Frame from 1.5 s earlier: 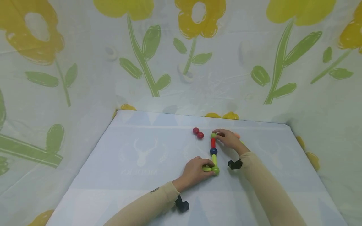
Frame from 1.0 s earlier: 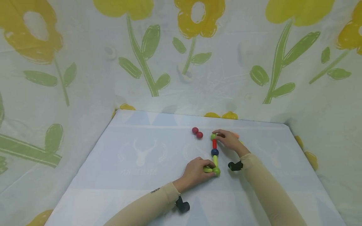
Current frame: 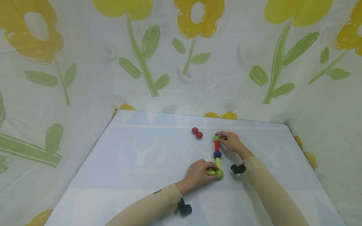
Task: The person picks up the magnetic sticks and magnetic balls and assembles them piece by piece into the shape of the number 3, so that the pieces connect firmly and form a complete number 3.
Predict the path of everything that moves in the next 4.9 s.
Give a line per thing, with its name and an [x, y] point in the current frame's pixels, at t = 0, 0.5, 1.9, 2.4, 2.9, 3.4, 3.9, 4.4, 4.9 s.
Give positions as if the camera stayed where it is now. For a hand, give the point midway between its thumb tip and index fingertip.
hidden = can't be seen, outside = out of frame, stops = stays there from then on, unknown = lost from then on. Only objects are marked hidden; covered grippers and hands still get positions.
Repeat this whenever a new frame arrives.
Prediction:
yellow-green magnetic stick: hidden hidden [234, 141] [224, 136] [211, 135] [208, 137] stops
right hand: [216, 138] [226, 136] [234, 142] [223, 136] [210, 136] [208, 138] stops

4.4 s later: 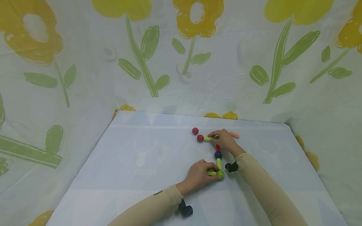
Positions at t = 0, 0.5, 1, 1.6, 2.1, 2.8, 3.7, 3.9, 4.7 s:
orange magnetic stick: [235, 135] [235, 135] [235, 135] [235, 135] [235, 135] hidden [234, 134] [233, 136] [230, 145]
right hand: [209, 140] [209, 140] [209, 140] [210, 140] [210, 140] [216, 135] [232, 134] [232, 136] [230, 147]

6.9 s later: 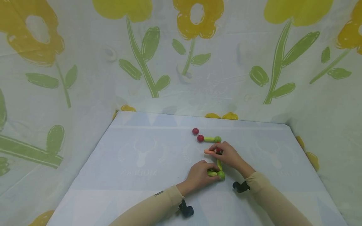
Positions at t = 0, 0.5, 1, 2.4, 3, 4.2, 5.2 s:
left hand: [220, 176] [220, 176] [220, 176] [219, 174] [197, 152] [192, 133] [194, 132]
right hand: [209, 154] [208, 155] [208, 155] [217, 154] stops

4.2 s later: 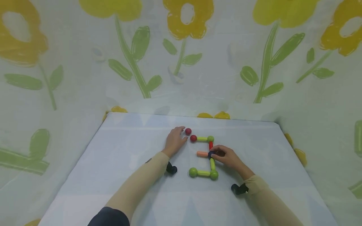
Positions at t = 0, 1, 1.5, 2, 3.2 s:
red magnetic ball: [188, 131] [187, 131] [186, 137] [187, 147] hidden
left hand: [185, 133] [187, 133] [185, 138] [187, 148] unknown

